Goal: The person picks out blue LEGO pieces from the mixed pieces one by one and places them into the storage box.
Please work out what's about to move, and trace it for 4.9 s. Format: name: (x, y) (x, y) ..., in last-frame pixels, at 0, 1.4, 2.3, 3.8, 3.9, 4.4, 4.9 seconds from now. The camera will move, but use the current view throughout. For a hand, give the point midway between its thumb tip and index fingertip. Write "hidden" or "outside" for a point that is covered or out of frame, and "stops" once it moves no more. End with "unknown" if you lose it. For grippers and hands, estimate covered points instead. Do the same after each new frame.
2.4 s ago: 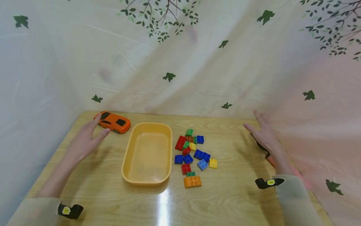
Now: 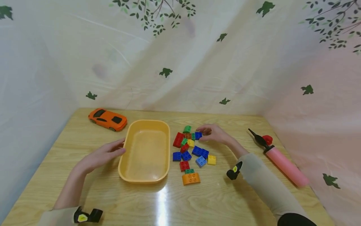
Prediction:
dark blue square LEGO brick: (199, 136) (193, 123) (161, 117) (143, 135) stops
right hand: (198, 135) (193, 124) (161, 117) (143, 136) (143, 137) (143, 137) (152, 125)

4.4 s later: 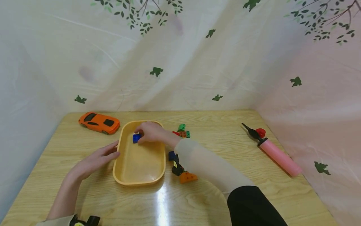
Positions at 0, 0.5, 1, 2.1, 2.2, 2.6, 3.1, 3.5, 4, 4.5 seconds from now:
dark blue square LEGO brick: (192, 149) (192, 149) (192, 149) (192, 149) (192, 149) (192, 149) (192, 148) (192, 148) (194, 141) (191, 133)
right hand: (137, 138) (145, 126) (170, 118) (190, 136) (191, 138) (191, 144) (191, 148) (191, 148) (192, 142) (190, 133)

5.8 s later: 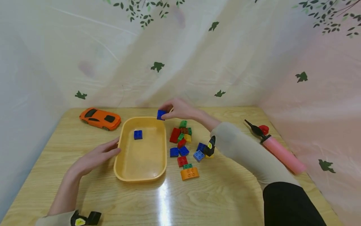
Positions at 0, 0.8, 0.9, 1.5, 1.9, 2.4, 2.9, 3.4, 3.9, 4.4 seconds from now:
dark blue square LEGO brick: (162, 115) (150, 127) (150, 128) (149, 133) stops
right hand: (160, 115) (148, 128) (148, 129) (148, 133) (150, 134) (151, 123) (169, 118) (192, 125) (200, 135) (201, 143)

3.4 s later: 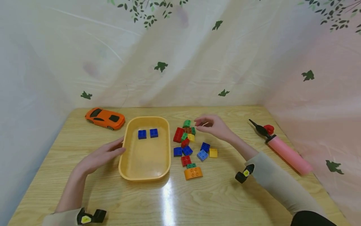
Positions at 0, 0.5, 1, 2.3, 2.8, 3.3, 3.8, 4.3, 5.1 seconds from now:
dark blue square LEGO brick: (205, 147) (205, 147) (205, 147) (205, 143) (199, 129) (182, 119) (160, 117) (142, 126) (140, 141)
right hand: (196, 125) (204, 134) (204, 143) (205, 141) (198, 128) (181, 118) (159, 116) (140, 126) (139, 141)

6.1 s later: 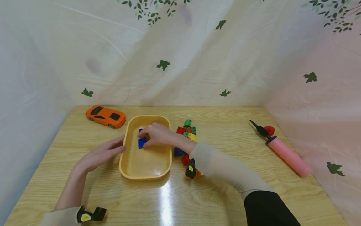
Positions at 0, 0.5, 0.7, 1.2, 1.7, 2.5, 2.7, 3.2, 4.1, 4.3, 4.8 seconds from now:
right hand: (141, 142) (144, 133) (153, 128) (174, 121) (188, 126) (190, 143) (190, 144) (190, 149) (189, 151) (189, 151) (193, 145)

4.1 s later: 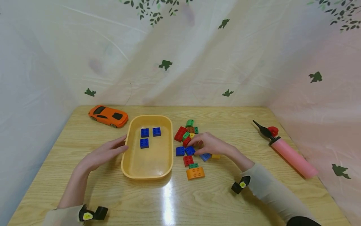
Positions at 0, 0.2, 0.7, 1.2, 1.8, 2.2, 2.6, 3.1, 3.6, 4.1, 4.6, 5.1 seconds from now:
dark blue square LEGO brick: (190, 151) (190, 151) (194, 145) (192, 137) (185, 131) (177, 129) (167, 130) (159, 136) (157, 141) (157, 143) stops
right hand: (191, 151) (191, 151) (195, 146) (194, 137) (185, 133) (176, 130) (167, 131) (159, 137) (157, 141) (157, 143) (157, 143) (161, 134)

